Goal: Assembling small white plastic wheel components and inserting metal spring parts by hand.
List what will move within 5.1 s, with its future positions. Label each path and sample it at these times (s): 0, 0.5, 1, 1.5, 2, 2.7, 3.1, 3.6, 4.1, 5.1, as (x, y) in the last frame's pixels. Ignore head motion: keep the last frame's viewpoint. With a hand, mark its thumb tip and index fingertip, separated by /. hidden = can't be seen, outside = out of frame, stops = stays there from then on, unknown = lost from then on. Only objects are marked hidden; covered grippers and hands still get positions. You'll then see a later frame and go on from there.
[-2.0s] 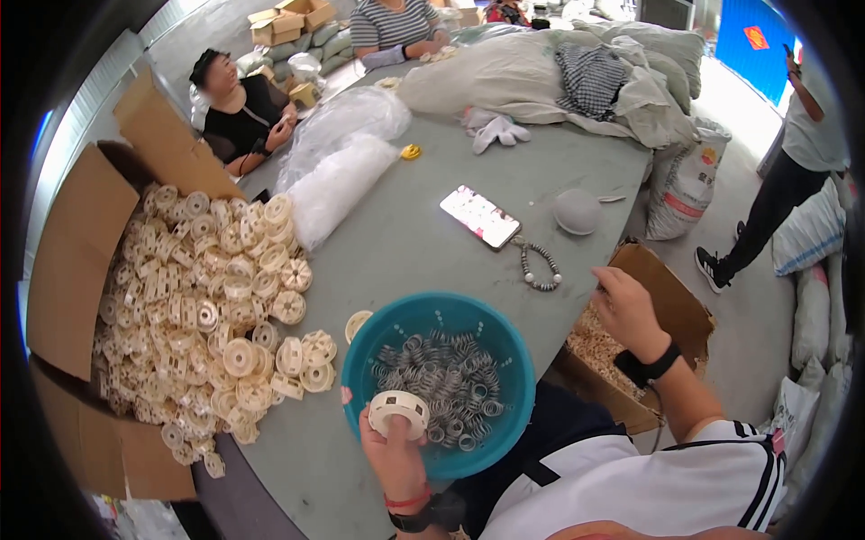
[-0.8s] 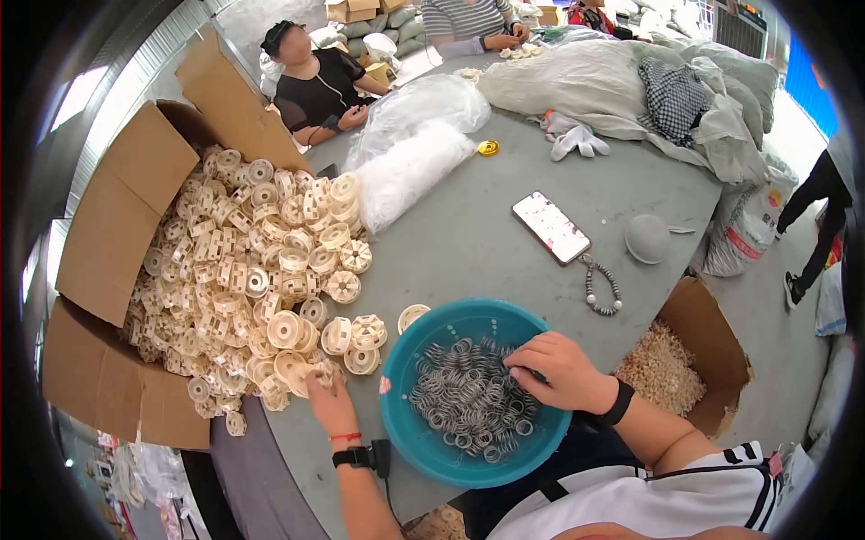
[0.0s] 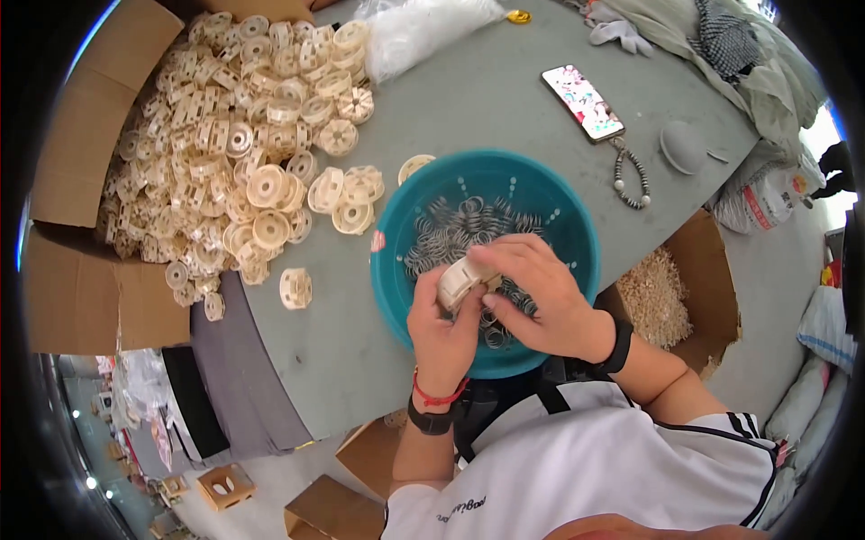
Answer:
white plastic wheel: (464, 279) (456, 276) (457, 284) (464, 287) (456, 264) hidden hidden hidden hidden hidden
white plastic wheel: (295, 288) (295, 288) (295, 288) (295, 288) (295, 288) (295, 288) (325, 296) (452, 323) (483, 312) (437, 293)
white spoked plastic insert: hidden hidden hidden hidden (472, 298) (671, 279) hidden hidden hidden hidden
left hand: (478, 289)/(460, 271) (476, 292)/(461, 274) (476, 293)/(465, 272) (474, 296)/(464, 279) (437, 284)/(444, 272) (387, 438)/(385, 430) (340, 300)/(316, 281) (396, 315)/(397, 289) (473, 305)/(454, 295) (479, 303)/(465, 282)
right hand: (494, 297)/(478, 253) (493, 310)/(465, 271) (494, 299)/(466, 261) (496, 297)/(473, 264) (500, 277)/(498, 266) (708, 232)/(709, 213) (486, 363)/(478, 339) (475, 329)/(465, 290) (484, 316)/(468, 291) (485, 314)/(467, 298)

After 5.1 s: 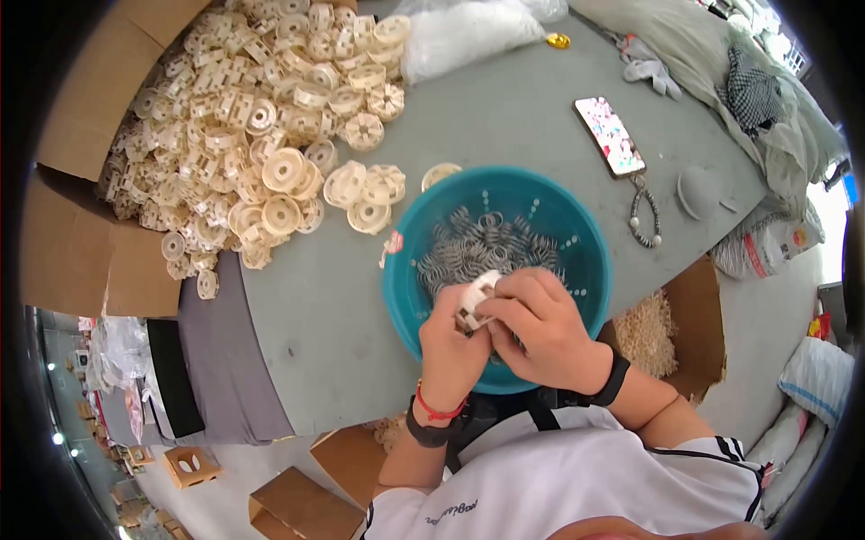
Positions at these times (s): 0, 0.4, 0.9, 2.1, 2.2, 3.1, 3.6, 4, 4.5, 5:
white plastic wheel: (477, 301) (486, 277) (487, 300) hidden hidden hidden hidden hidden hidden hidden
white plastic wheel: (369, 213) (369, 213) (369, 213) (369, 213) (373, 210) (489, 318) (498, 303) (492, 299) (400, 355) hidden
white spoked plastic insert: hidden (494, 317) (688, 285) hidden hidden hidden hidden hidden hidden hidden
white spoked plastic insert: hidden hidden hidden hidden hidden hidden (488, 315) (493, 307) (661, 268) hidden
left hand: (490, 313)/(480, 290) (451, 285)/(460, 283) (407, 291)/(439, 270) (381, 242)/(367, 225) (373, 227)/(363, 211) (497, 315)/(474, 293) (497, 311)/(477, 288) (461, 301)/(466, 299) (346, 360)/(363, 353) (369, 410)/(375, 397)
right hand: (499, 325)/(487, 307) (517, 293)/(517, 287) (705, 296)/(709, 284) (544, 309)/(536, 284) (543, 309)/(537, 286) (515, 319)/(503, 275) (508, 322)/(500, 302) (506, 294)/(507, 284) (681, 266)/(679, 259) (612, 302)/(621, 267)

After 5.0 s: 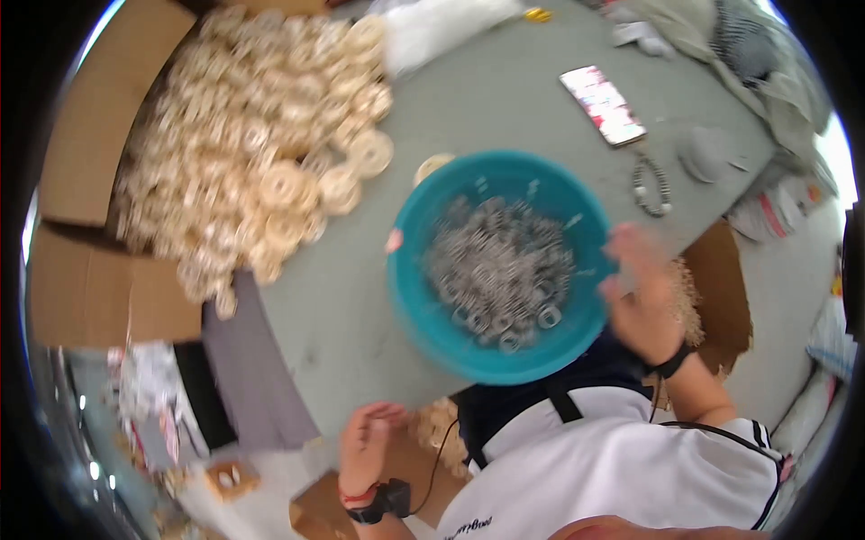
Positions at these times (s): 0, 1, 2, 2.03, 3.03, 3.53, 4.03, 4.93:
white plastic wheel: (338, 189) (298, 215) (326, 320) (356, 337) (442, 314) (361, 417) hidden hidden
white plastic wheel: hidden (334, 211) (334, 211) (334, 211) (334, 211) (334, 211) (334, 211) (358, 297)
teal basin of metal springs: (501, 266) (480, 261) stops
left hand: (380, 420)/(386, 406) (339, 216)/(327, 214) (278, 305)/(269, 258) (301, 311)/(296, 258) (464, 294)/(435, 255) (379, 391)/(360, 369) (349, 424)/(333, 414) (320, 292)/(346, 262)
right hand: (609, 282)/(613, 246) (555, 313)/(605, 278) (573, 320)/(595, 280) (569, 324)/(593, 284) (462, 291)/(447, 271) (501, 257)/(488, 226) (543, 212)/(531, 196) (456, 300)/(438, 246)

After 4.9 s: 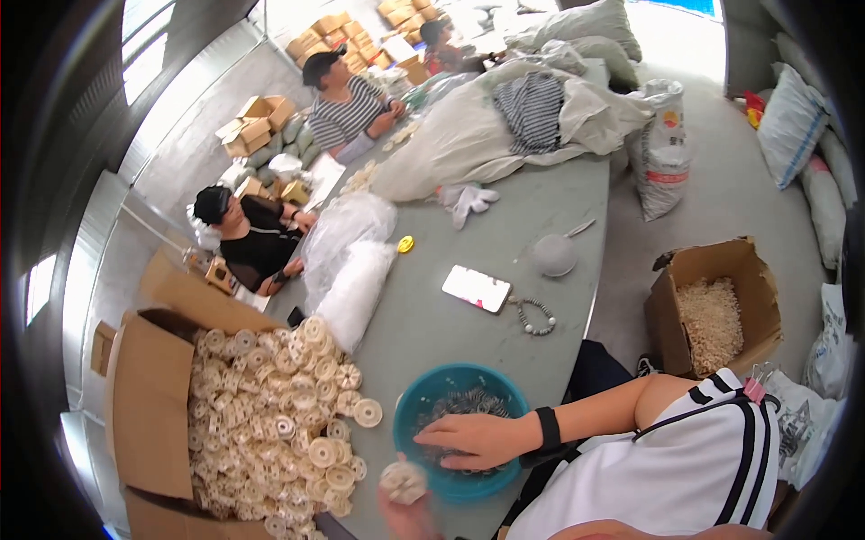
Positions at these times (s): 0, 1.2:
white plastic wheel: (403, 482) (543, 397)
left hand: (382, 488)/(389, 468) (527, 387)/(526, 400)
right hand: (448, 460)/(424, 441) (693, 186)/(684, 192)

